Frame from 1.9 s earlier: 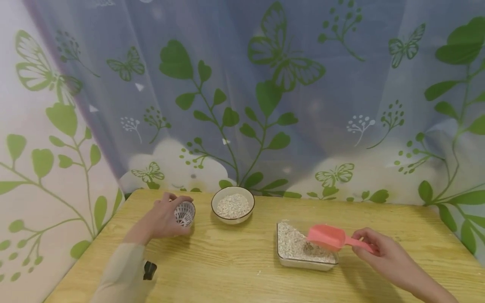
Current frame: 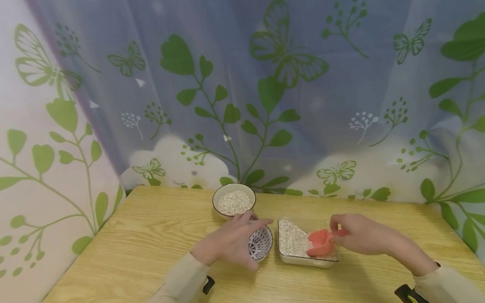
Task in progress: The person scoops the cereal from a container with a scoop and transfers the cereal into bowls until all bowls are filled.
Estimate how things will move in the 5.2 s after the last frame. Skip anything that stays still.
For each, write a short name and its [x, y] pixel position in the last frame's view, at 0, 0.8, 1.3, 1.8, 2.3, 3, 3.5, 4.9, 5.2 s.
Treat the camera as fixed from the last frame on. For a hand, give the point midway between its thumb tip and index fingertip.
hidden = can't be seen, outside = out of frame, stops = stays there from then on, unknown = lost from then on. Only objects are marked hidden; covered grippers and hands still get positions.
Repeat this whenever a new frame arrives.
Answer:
pink plastic scoop: [324, 242] [311, 239] [325, 241] [325, 241] [325, 242] [323, 242] [323, 243] [323, 241] [325, 235]
white bowl with dark pattern: [252, 242] [243, 236] stops
left hand: [263, 238] [255, 230] [256, 231] [297, 232] stops
right hand: [326, 234] [319, 235] [331, 237] [332, 237] [332, 237] [328, 236] [328, 239] [332, 239] [337, 236]

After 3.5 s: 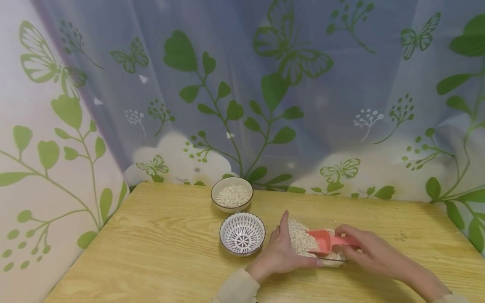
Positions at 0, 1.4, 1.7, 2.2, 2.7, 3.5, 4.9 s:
pink plastic scoop: [326, 242] [326, 239] [328, 233] [331, 228] [333, 227] [333, 223] [294, 210]
right hand: [330, 237] [334, 238] [340, 234] [344, 230] [345, 229] [346, 225] [309, 212]

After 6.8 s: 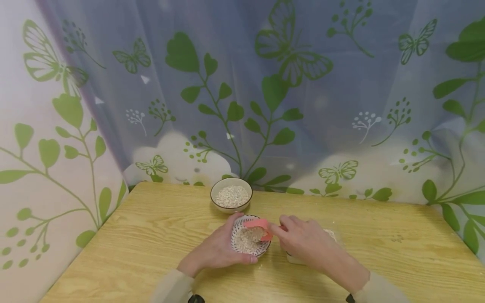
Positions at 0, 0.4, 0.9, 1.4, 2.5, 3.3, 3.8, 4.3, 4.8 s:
pink plastic scoop: [259, 230] [259, 226] [266, 226] [290, 221] [325, 240] [337, 237] [335, 240] [326, 233] [322, 237]
left hand: [250, 229] [250, 229] [249, 228] [250, 230] [302, 229] [304, 229] stops
right hand: [275, 227] [276, 226] [281, 225] [304, 223] [333, 235] [340, 233] [337, 234] [332, 227] [328, 231]

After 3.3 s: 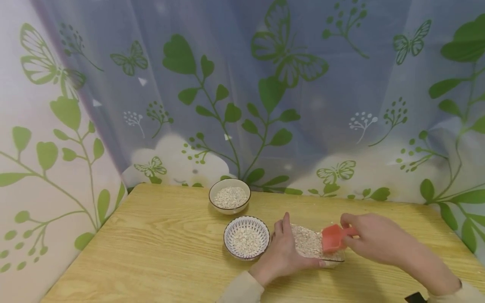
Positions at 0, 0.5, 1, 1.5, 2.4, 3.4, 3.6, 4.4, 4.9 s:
pink plastic scoop: [335, 237] [333, 240] [324, 233] [320, 237] [316, 241] [318, 238] [320, 236] [331, 227] [332, 225]
left hand: [302, 229] [303, 228] [304, 228] [304, 228] [304, 227] [304, 227] [304, 227] [304, 227] [302, 220]
right hand: [338, 233] [335, 234] [330, 227] [326, 232] [320, 237] [328, 234] [331, 232] [344, 227] [345, 225]

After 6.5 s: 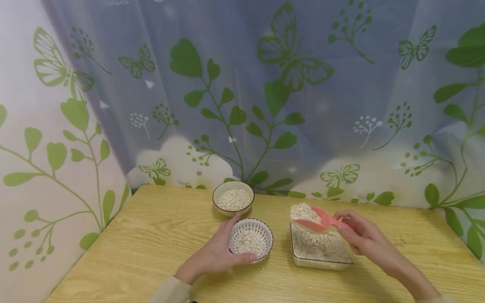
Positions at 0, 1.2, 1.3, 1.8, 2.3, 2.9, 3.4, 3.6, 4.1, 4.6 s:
pink plastic scoop: [315, 220] [279, 221] [276, 223] [265, 232] [267, 232] [267, 226] [266, 225] [266, 226] [271, 229] [282, 227]
right hand: [329, 220] [293, 222] [290, 224] [280, 230] [284, 231] [282, 227] [279, 228] [279, 229] [286, 229] [295, 229]

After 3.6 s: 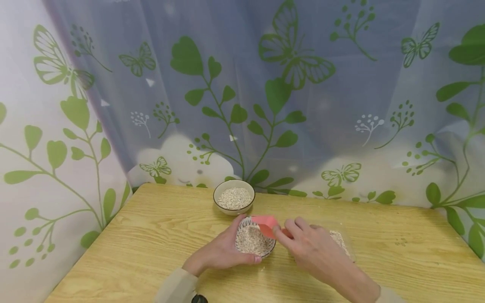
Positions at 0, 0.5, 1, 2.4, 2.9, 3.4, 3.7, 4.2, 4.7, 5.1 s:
pink plastic scoop: [267, 225] [272, 228] [283, 226] [326, 245] [341, 242] [351, 240] [352, 243] [344, 248] [330, 238] [323, 237]
left hand: [252, 228] [251, 228] [249, 229] [295, 227] [315, 233] [309, 231] stops
right hand: [280, 228] [287, 228] [296, 228] [335, 242] [348, 237] [356, 234] [356, 233] [346, 237] [335, 233] [329, 232]

